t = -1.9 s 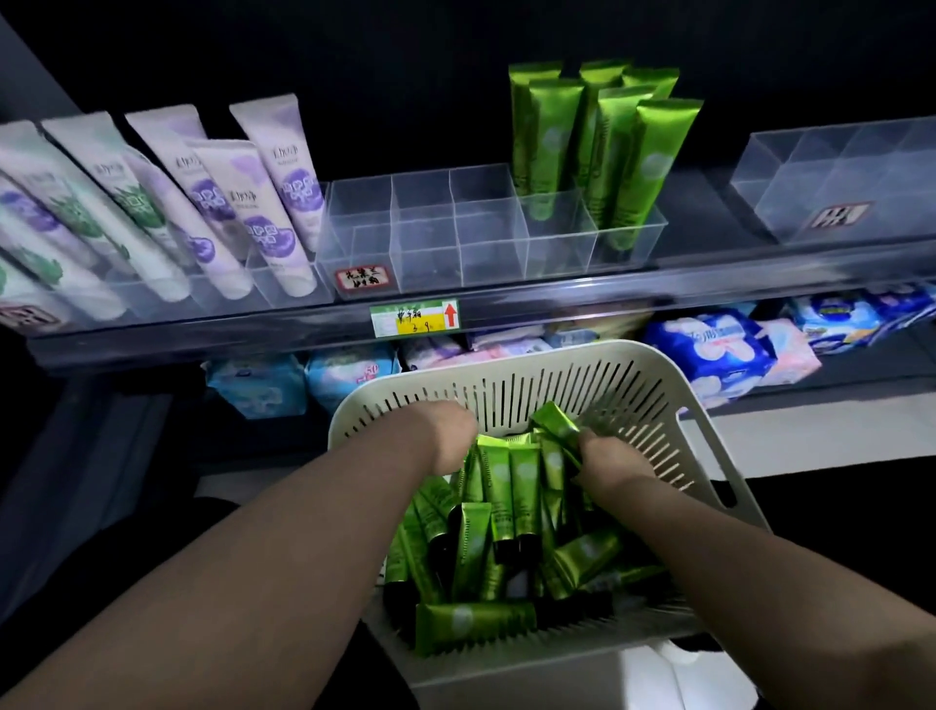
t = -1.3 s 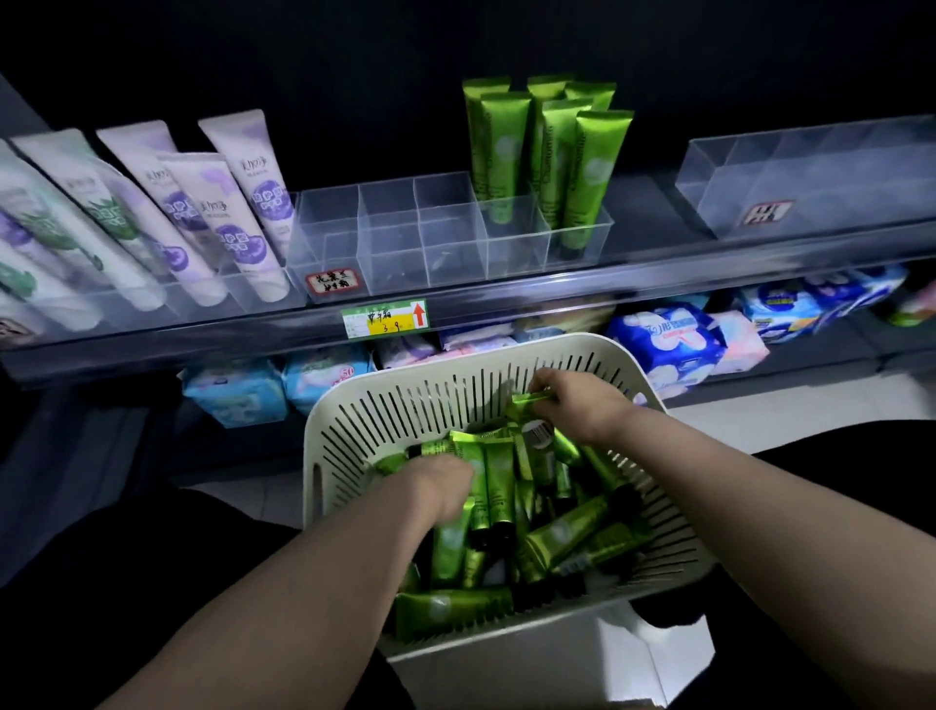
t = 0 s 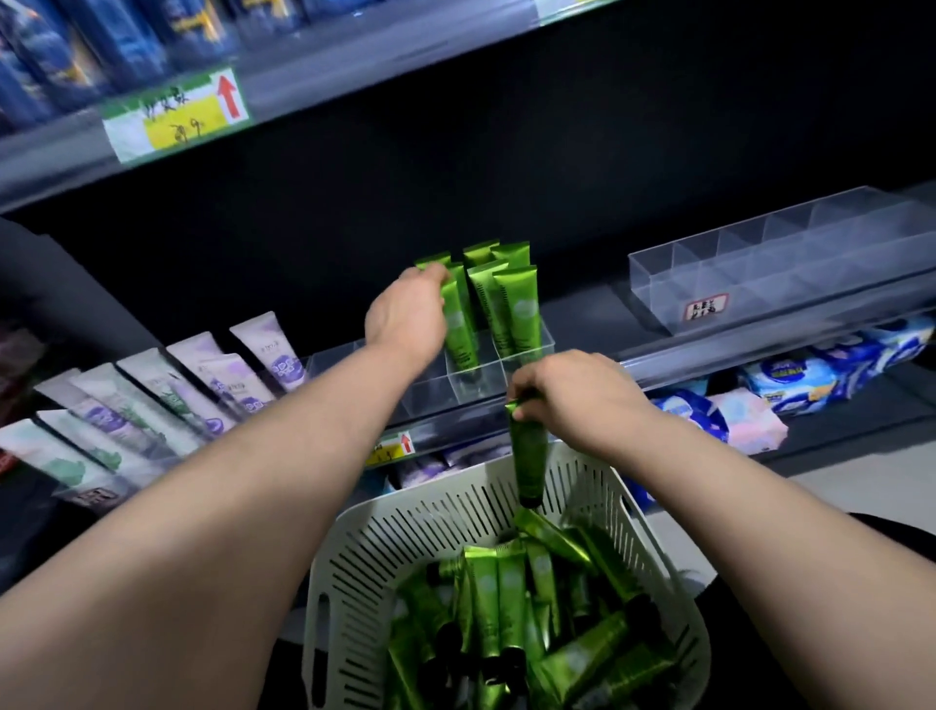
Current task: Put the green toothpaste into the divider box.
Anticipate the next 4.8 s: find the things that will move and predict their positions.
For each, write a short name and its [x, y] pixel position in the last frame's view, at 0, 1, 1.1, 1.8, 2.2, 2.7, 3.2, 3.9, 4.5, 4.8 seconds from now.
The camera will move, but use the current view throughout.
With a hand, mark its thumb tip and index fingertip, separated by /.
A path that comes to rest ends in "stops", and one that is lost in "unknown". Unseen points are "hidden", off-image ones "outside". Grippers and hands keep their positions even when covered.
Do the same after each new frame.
green toothpaste tube: [456, 322] [435, 294] stops
green toothpaste tube: [528, 454] [460, 308] [464, 324] [454, 338] stops
green toothpaste tube: [484, 603] [484, 603] [484, 603] [484, 603] [484, 603] [484, 603] [484, 603] [460, 552] [435, 497] [380, 364]
green toothpaste tube: [553, 539] [553, 539] [553, 539] [553, 539] [553, 539] [530, 543] [551, 557] [558, 549] [505, 463] [472, 413]
left hand: [429, 297]/[441, 268] [395, 398]/[414, 378] [394, 401]/[414, 378] [415, 450]/[436, 434] [415, 543]/[433, 540] [452, 547]/[460, 544] [498, 594]/[492, 577] [517, 660]/[511, 570] [410, 456]/[413, 453] [332, 328]/[342, 318]
right hand: [512, 403]/[505, 391] [436, 256]/[430, 249] [443, 275]/[438, 267] [477, 394]/[471, 387] [541, 513]/[535, 504] [528, 542]/[519, 520] [535, 536]/[525, 505] [542, 506]/[525, 485] [490, 424]/[474, 402] [468, 372]/[452, 353]

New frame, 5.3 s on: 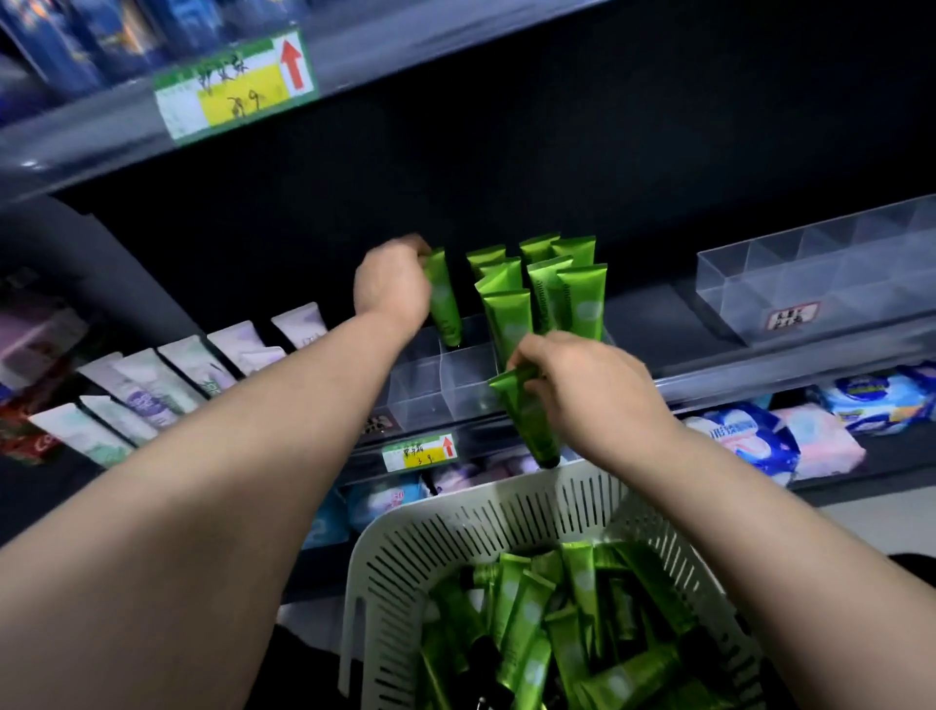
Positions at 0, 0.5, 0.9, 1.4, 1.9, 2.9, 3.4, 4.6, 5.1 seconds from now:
green toothpaste tube: [443, 299] [415, 292] stops
green toothpaste tube: [528, 417] [517, 432] [430, 391] [433, 310] stops
green toothpaste tube: [506, 594] [506, 594] [506, 594] [506, 594] [506, 594] [506, 594] [506, 594] [473, 491] [439, 319]
green toothpaste tube: [524, 625] [524, 625] [524, 625] [524, 625] [524, 625] [524, 625] [524, 625] [551, 476] [542, 435]
left hand: [413, 260]/[426, 246] [394, 309]/[405, 279] [387, 400]/[396, 371] [401, 408]/[413, 381] [422, 416]/[436, 391] [419, 573]/[438, 559] [454, 580]/[456, 580] [476, 466]/[457, 451] [430, 302]/[413, 286]
right hand: [527, 373]/[504, 355] [521, 387]/[497, 369] [446, 343]/[432, 319] [453, 271]/[438, 249] [471, 271]/[450, 246] [544, 595]/[545, 557] [521, 616]/[523, 588] [542, 442]/[525, 419] [540, 388]/[513, 369]

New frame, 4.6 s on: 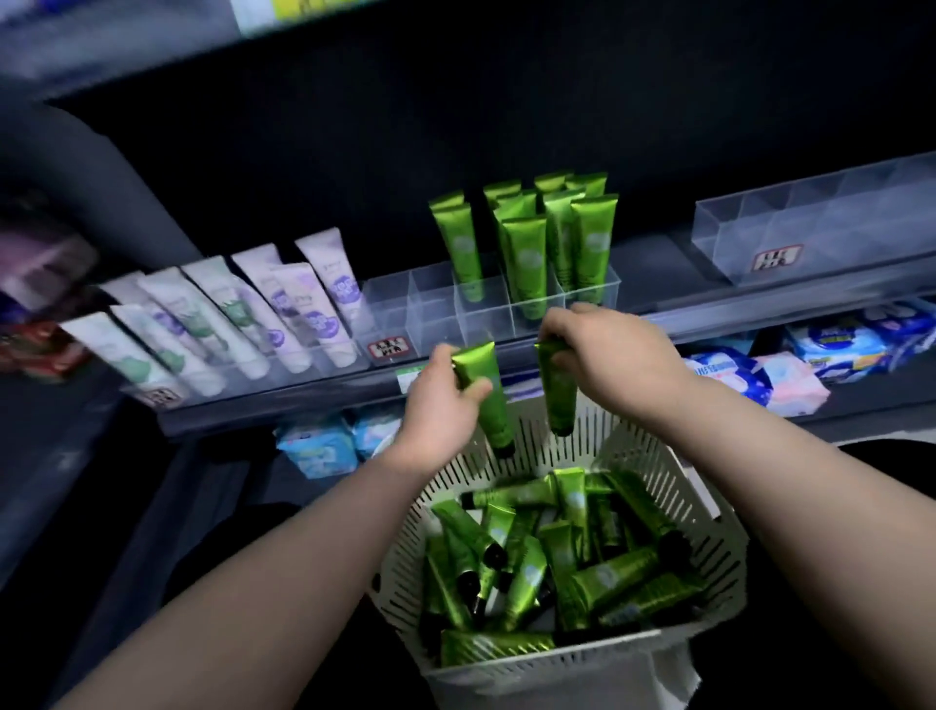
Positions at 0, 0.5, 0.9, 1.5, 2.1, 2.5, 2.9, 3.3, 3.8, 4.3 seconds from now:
green toothpaste tube: [487, 400] [462, 241] [455, 267] stops
green toothpaste tube: [557, 386] [555, 346] [540, 353] [460, 221] [475, 267] stops
green toothpaste tube: [468, 531] [468, 531] [468, 531] [468, 531] [468, 531] [468, 531] [468, 531] [468, 531] [472, 523] [438, 413]
green toothpaste tube: [563, 571] [563, 571] [563, 571] [563, 571] [563, 571] [563, 571] [563, 571] [563, 571] [557, 566] [513, 429]
left hand: [489, 379]/[473, 364] [454, 225]/[439, 210] [434, 272]/[423, 248] [442, 317]/[451, 299] [429, 313]/[440, 296] [447, 387]/[464, 371] [441, 500]/[445, 495] [481, 511]/[446, 492] [493, 535]/[458, 515] [455, 404]/[429, 385]
right hand: [554, 349]/[539, 330] [555, 300]/[531, 284] [540, 310]/[517, 294] [468, 182]/[461, 154] [488, 220]/[462, 197] [528, 346]/[502, 331] [561, 474]/[546, 465] [559, 551]/[550, 517] [559, 538]/[528, 502] [508, 390]/[491, 371]

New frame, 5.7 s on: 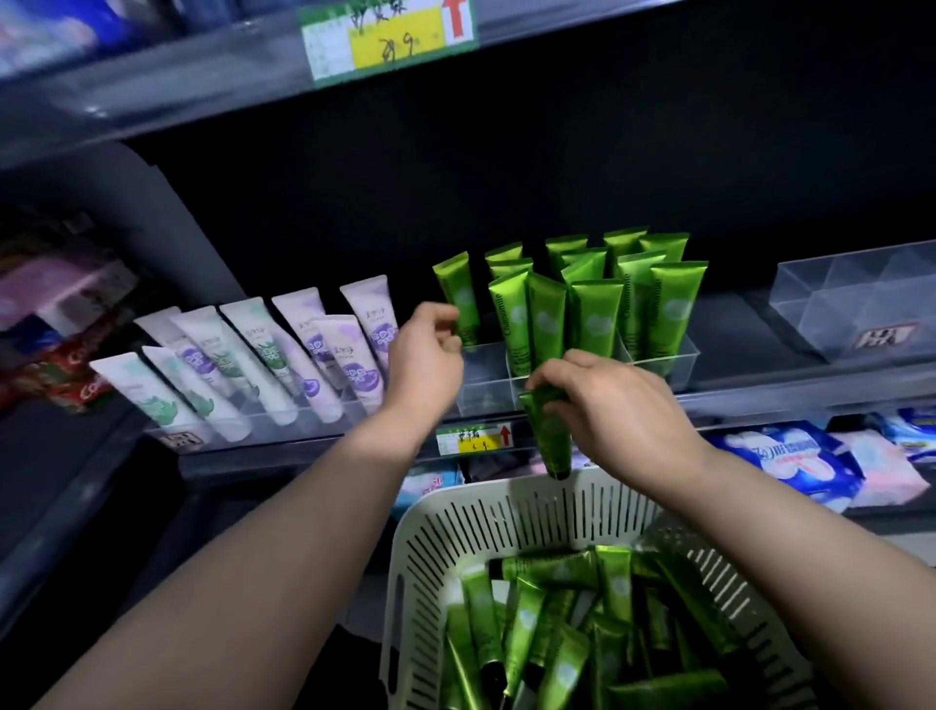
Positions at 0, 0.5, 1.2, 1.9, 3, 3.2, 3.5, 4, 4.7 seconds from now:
green toothpaste tube: [550, 432] [442, 314] [447, 314] [460, 304] stops
green toothpaste tube: [563, 669] [563, 669] [563, 669] [563, 669] [551, 679] [547, 623] [481, 456] [472, 328] [453, 331]
green toothpaste tube: [608, 659] [608, 659] [608, 659] [608, 659] [619, 609] [613, 568] [583, 461] [574, 460] [505, 375]
left hand: [445, 338]/[454, 312] [425, 410]/[436, 398] [432, 412]/[441, 393] [466, 547]/[476, 538] [562, 641]/[558, 614] [553, 577]/[556, 569] [457, 418]/[467, 402] [459, 288]/[461, 273] [441, 416]/[460, 396]
right hand: [548, 401]/[524, 378] [461, 264]/[444, 237] [466, 288]/[447, 256] [578, 533]/[558, 511] [618, 576]/[596, 545] [607, 530]/[580, 504] [590, 421]/[563, 397] [575, 414]/[541, 390] [510, 328]/[494, 300]

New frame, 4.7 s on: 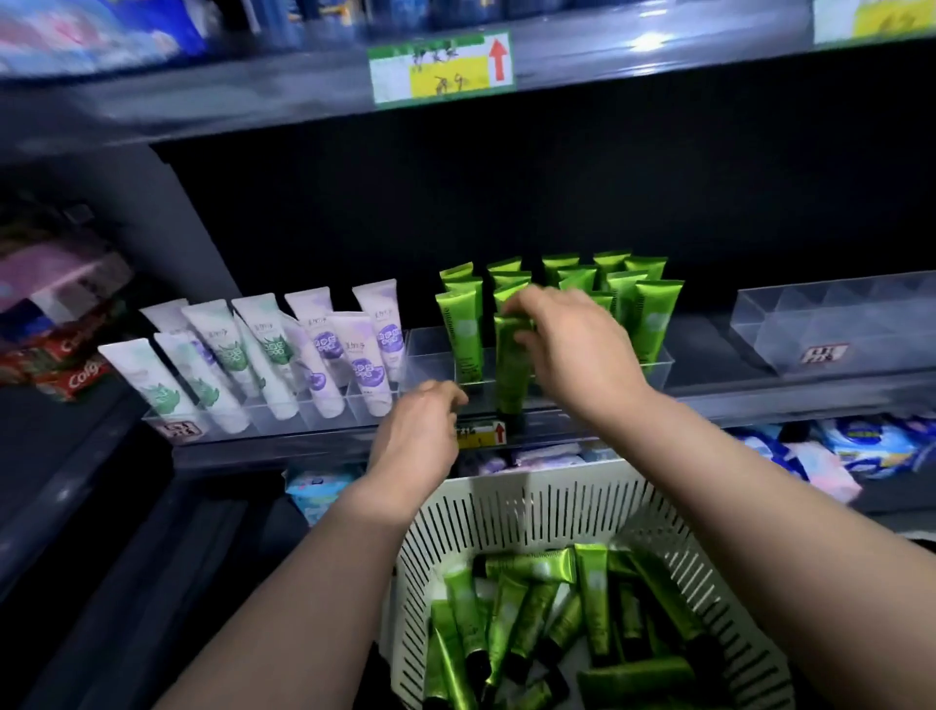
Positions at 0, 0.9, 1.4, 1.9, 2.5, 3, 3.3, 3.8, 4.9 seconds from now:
green toothpaste tube: [512, 369] [489, 353] stops
green toothpaste tube: [467, 615] [467, 615] [467, 615] [467, 615] [467, 615] [500, 579] [497, 520] [429, 300] [422, 317]
green toothpaste tube: [594, 600] [594, 600] [594, 600] [578, 598] [583, 558] [579, 542] [574, 475] [544, 445] [531, 442]
left hand: [447, 407]/[464, 391] [451, 421]/[472, 402] [486, 522]/[497, 522] [479, 552]/[484, 555] [475, 598]/[470, 590] [507, 594]/[488, 589] [508, 506]/[485, 471] [410, 263]/[411, 248] [398, 282]/[408, 268]
right hand: [519, 326]/[506, 302] [539, 352]/[519, 323] [608, 556]/[595, 528] [570, 576]/[557, 547] [582, 524]/[549, 510] [571, 502]/[547, 488] [567, 441]/[548, 426] [551, 409]/[522, 381] [543, 401]/[509, 378]

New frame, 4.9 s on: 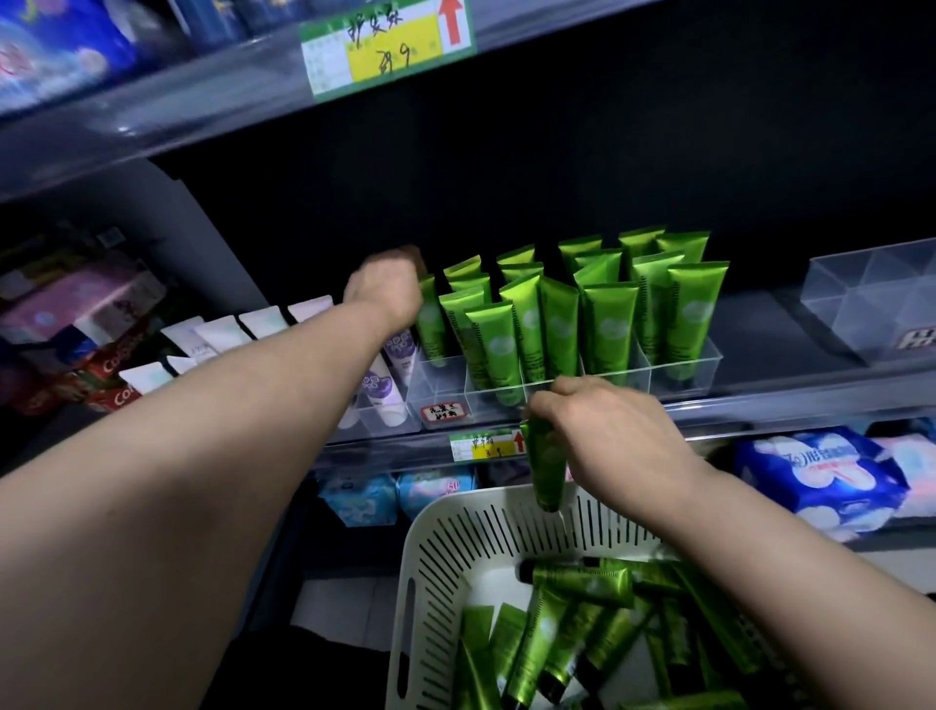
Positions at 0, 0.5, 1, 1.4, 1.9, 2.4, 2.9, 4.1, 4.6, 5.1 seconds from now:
green toothpaste tube: [546, 461] [537, 472] [407, 314] [422, 311] [443, 326] stops
green toothpaste tube: [534, 644] [534, 644] [534, 644] [534, 644] [534, 644] [534, 644] [534, 644] [513, 601] [501, 572] [480, 510]
green toothpaste tube: [581, 581] [581, 581] [581, 581] [581, 581] [581, 581] [581, 581] [581, 581] [581, 581] [563, 590] [584, 526]
left hand: [399, 285]/[411, 267] [405, 371]/[433, 355] [416, 514]/[424, 502] [428, 524]/[431, 501] [430, 511]/[431, 490] [464, 563]/[460, 532] [529, 614]/[524, 600] [498, 553]/[525, 550] [484, 521]/[517, 512] [445, 479]/[470, 453]
right hand: [555, 417]/[515, 391] [552, 442]/[506, 412] [418, 274]/[389, 245] [424, 281]/[401, 256] [435, 292]/[409, 262] [570, 493]/[529, 474] [636, 554]/[599, 534] [619, 602]/[594, 548] [605, 575]/[589, 556] [584, 484]/[561, 461]

